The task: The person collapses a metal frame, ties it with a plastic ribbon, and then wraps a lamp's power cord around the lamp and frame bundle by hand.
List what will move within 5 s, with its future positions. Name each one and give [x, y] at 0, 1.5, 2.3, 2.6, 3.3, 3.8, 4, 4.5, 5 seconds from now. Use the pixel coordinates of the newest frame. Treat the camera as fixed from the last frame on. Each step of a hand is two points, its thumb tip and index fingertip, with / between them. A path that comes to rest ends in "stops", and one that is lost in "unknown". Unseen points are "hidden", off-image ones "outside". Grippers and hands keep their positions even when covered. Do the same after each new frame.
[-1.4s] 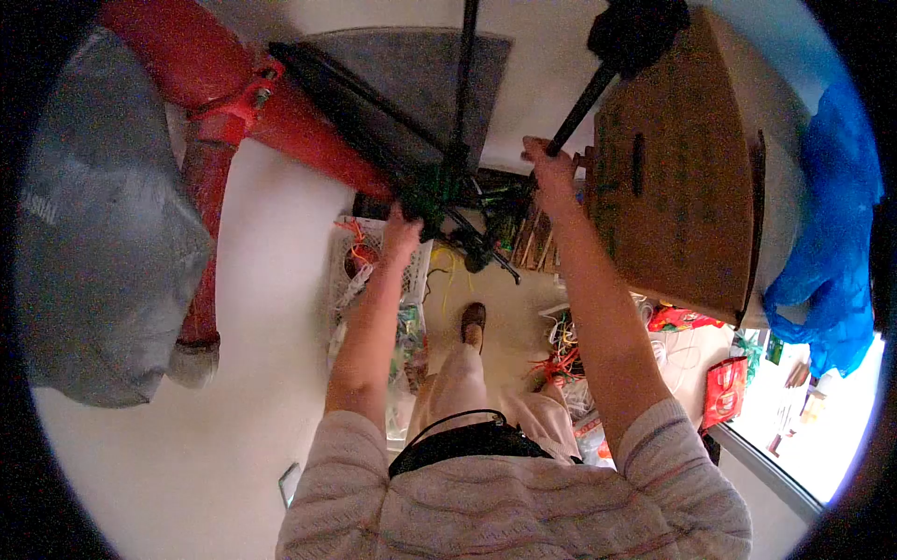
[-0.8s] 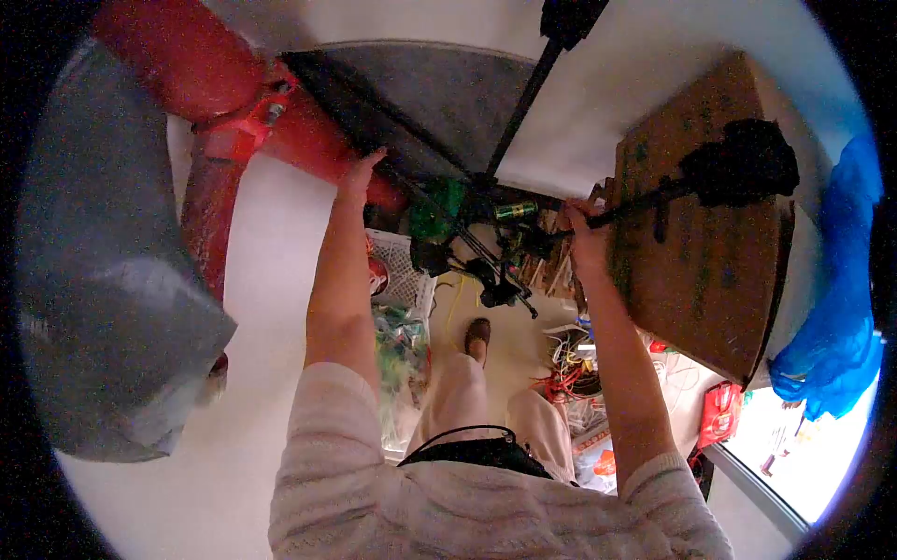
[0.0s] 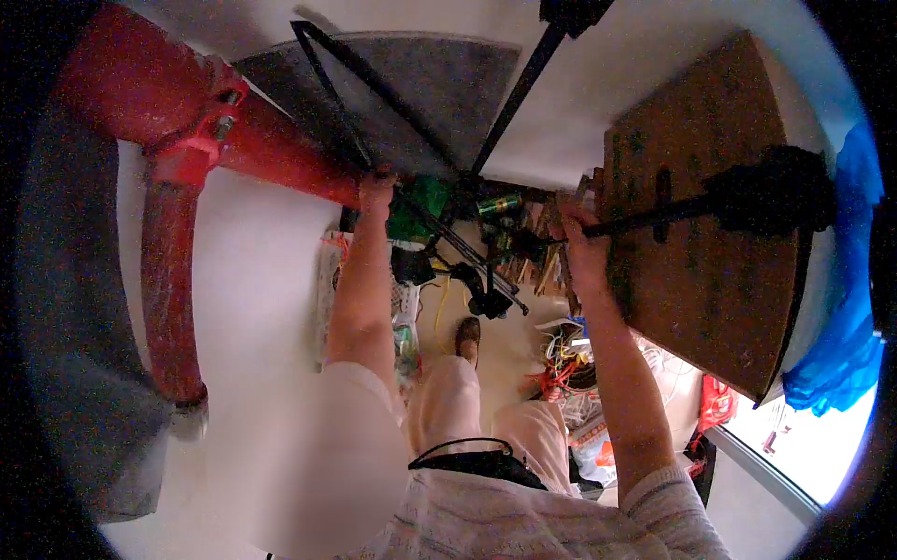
black folding metal frame: [512, 249] [524, 359] [526, 383] [520, 379] [531, 448] [528, 465] [529, 462] stops
black hinged metal rod: [350, 133] [272, 241] [444, 387] stops
left hand: [393, 174]/[386, 167] [332, 292]/[323, 279] [372, 244]/[341, 203] [403, 357]/[373, 326] [448, 453]/[432, 442] [533, 441]/[516, 416] [538, 451]/[534, 446] [519, 459]/[517, 464] [547, 463]/[539, 466]
right hand: [566, 220]/[563, 212] [613, 425]/[607, 416] [627, 451]/[619, 442] [622, 449]/[614, 440] [589, 474]/[585, 460] [561, 493]/[563, 471] [557, 481]/[567, 463] [576, 463]/[581, 456] [536, 510]/[550, 494]

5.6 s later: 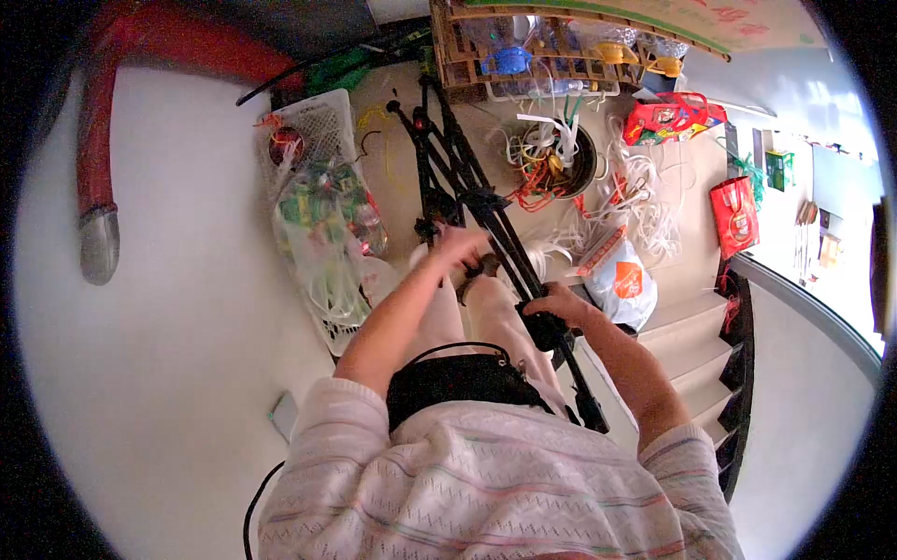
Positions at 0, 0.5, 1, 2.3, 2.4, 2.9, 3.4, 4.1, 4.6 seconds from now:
black folding metal frame: [488, 224] [478, 210] [500, 259] [480, 195] [472, 180] [478, 176] [472, 175] [484, 196] [502, 241]
black hinged metal rod: [315, 60] [315, 60] [315, 60] [315, 60] [315, 60] [321, 66] [325, 86] [267, 28] [230, 119]
left hand: [484, 230]/[478, 244] [435, 200]/[451, 212] [470, 246]/[479, 258] [351, 122]/[341, 115] [323, 107]/[316, 94] [305, 76]/[304, 64] [315, 96]/[310, 98] [266, 27]/[259, 24] [217, 272]/[213, 281]
right hand: [527, 309]/[529, 305] [510, 305]/[505, 306] [534, 319]/[523, 329] [523, 280]/[509, 293] [516, 265]/[502, 283] [514, 254]/[503, 274] [511, 256]/[497, 276] [527, 279]/[508, 289] [546, 302]/[537, 311]

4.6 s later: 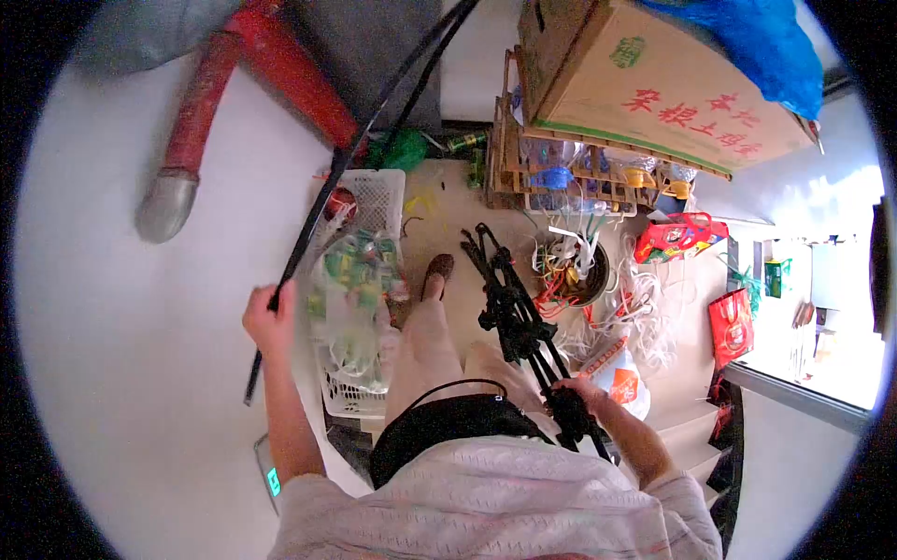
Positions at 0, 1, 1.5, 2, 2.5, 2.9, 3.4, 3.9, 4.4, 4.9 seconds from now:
black folding metal frame: [526, 329] [510, 369] [519, 369] [516, 364] [521, 368] [528, 360] [539, 355] stops
black hinged metal rod: [343, 161] [404, 375] [476, 372] [458, 361] [402, 323] [354, 394] [443, 376] [430, 357] [308, 299] [359, 226]
left hand: [286, 284]/[278, 291] [322, 419]/[312, 419] [425, 401]/[418, 405] [406, 396]/[407, 385] [306, 433]/[288, 440] [254, 474]/[239, 479] [449, 421]/[440, 413] [393, 425]/[395, 414] [251, 324]/[263, 318] [337, 237]/[338, 226]
right hand: [556, 384]/[547, 392] [520, 401]/[524, 411] [526, 412]/[527, 416] [526, 407]/[526, 414] [534, 401]/[540, 409] [548, 388]/[550, 397] [556, 383]/[558, 390] [557, 386]/[558, 393] [554, 382]/[557, 389] [550, 377]/[550, 385]

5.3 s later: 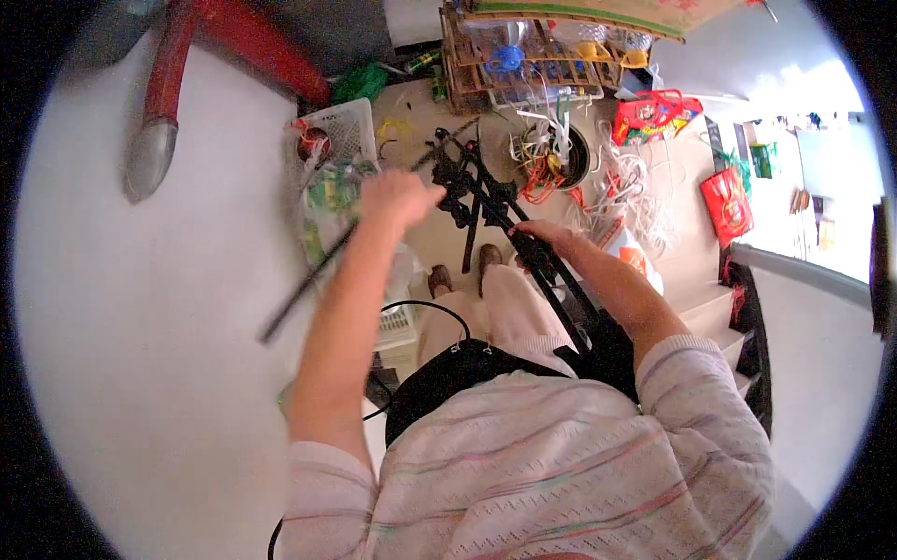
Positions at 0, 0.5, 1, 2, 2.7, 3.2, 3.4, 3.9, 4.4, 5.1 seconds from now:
black folding metal frame: [507, 217] [492, 241] [494, 242] [492, 235] [490, 236] [486, 237] [483, 246] [486, 232] [482, 229] [470, 206]
black hinged metal rod: [371, 217] [408, 244] [430, 229] [463, 196] [464, 196] [479, 190] [488, 211] [394, 278] [386, 300] [374, 318]
left hand: [432, 200]/[410, 192] [474, 237]/[430, 204] [475, 228]/[460, 214] [461, 218]/[456, 201] [450, 228]/[442, 206] [452, 218]/[451, 196] [478, 229]/[489, 206] [352, 359]/[362, 321] [345, 427]/[341, 374] [347, 441]/[341, 391]
right hand: [512, 227]/[515, 240] [489, 245]/[489, 260] [489, 254]/[490, 267] [490, 257]/[492, 263] [482, 260]/[489, 262] [474, 259]/[477, 259] [477, 260]/[478, 255] [479, 258]/[478, 256] [477, 256]/[478, 253] [471, 236]/[487, 226]

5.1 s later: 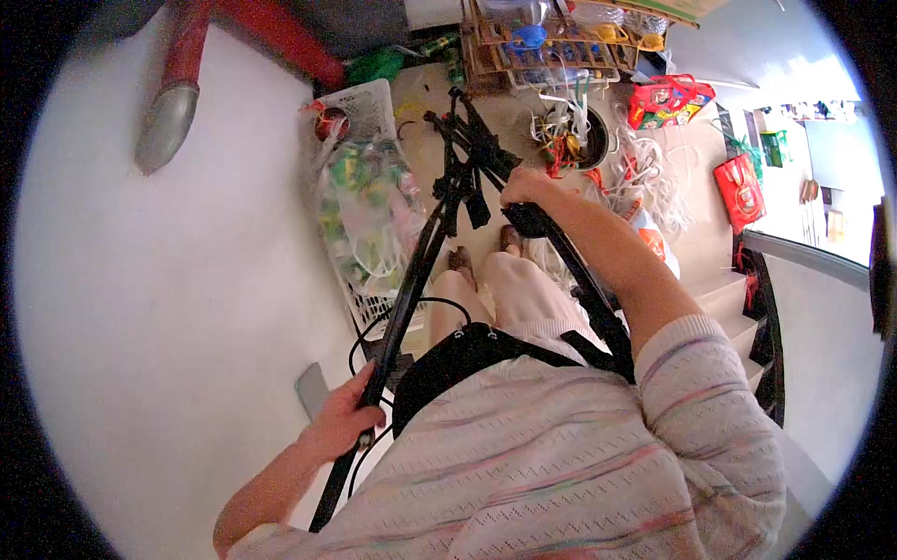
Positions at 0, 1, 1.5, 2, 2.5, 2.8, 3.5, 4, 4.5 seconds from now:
black folding metal frame: [502, 175] [507, 185] [517, 194] [527, 207] [531, 197] [548, 213] [565, 200] [544, 186] [561, 173]
black hinged metal rod: [413, 280] [463, 246] [502, 245] hidden hidden hidden hidden hidden hidden
left hand: [382, 416]/[375, 362] [476, 199]/[478, 207] [499, 190]/[500, 193] [533, 201]/[516, 199] [550, 211]/[542, 219] [484, 243]/[488, 246] [409, 182]/[411, 185] [410, 139]/[407, 137] [424, 133]/[420, 133]
right hand: [504, 205]/[518, 196] [519, 223]/[515, 220] [517, 226]/[523, 230] [537, 210]/[535, 232] [555, 246]/[557, 248] [597, 277]/[601, 279] [638, 257]/[641, 261] [615, 237]/[613, 241] [639, 212]/[635, 223]

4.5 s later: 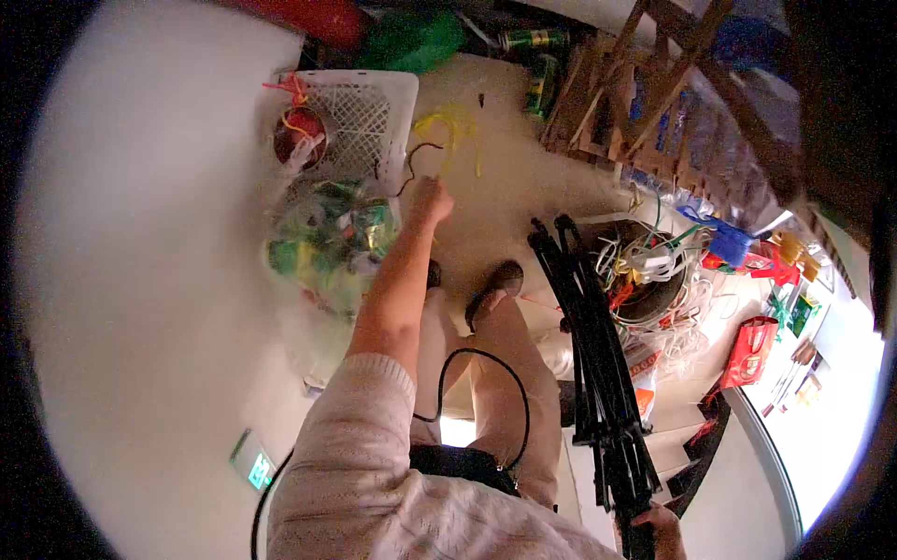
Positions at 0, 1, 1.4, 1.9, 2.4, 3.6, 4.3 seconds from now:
black folding metal frame: [600, 371] [601, 367] [586, 417] [555, 545] outside [736, 501] [778, 447]
yellow plastic ribbon: [448, 133] [464, 183] [426, 287] [359, 351] [573, 352] [770, 344] [790, 366]
left hand: [445, 199]/[440, 190] [457, 197]/[452, 198] [419, 302]/[412, 301] [345, 349]/[339, 354] [558, 367]/[550, 358] [777, 347]/[773, 340] [794, 364]/[792, 363]
right hand: [631, 514]/[622, 506] [636, 516]/[627, 504] [591, 529]/[586, 518] outside outside outside [758, 505]/[753, 501]

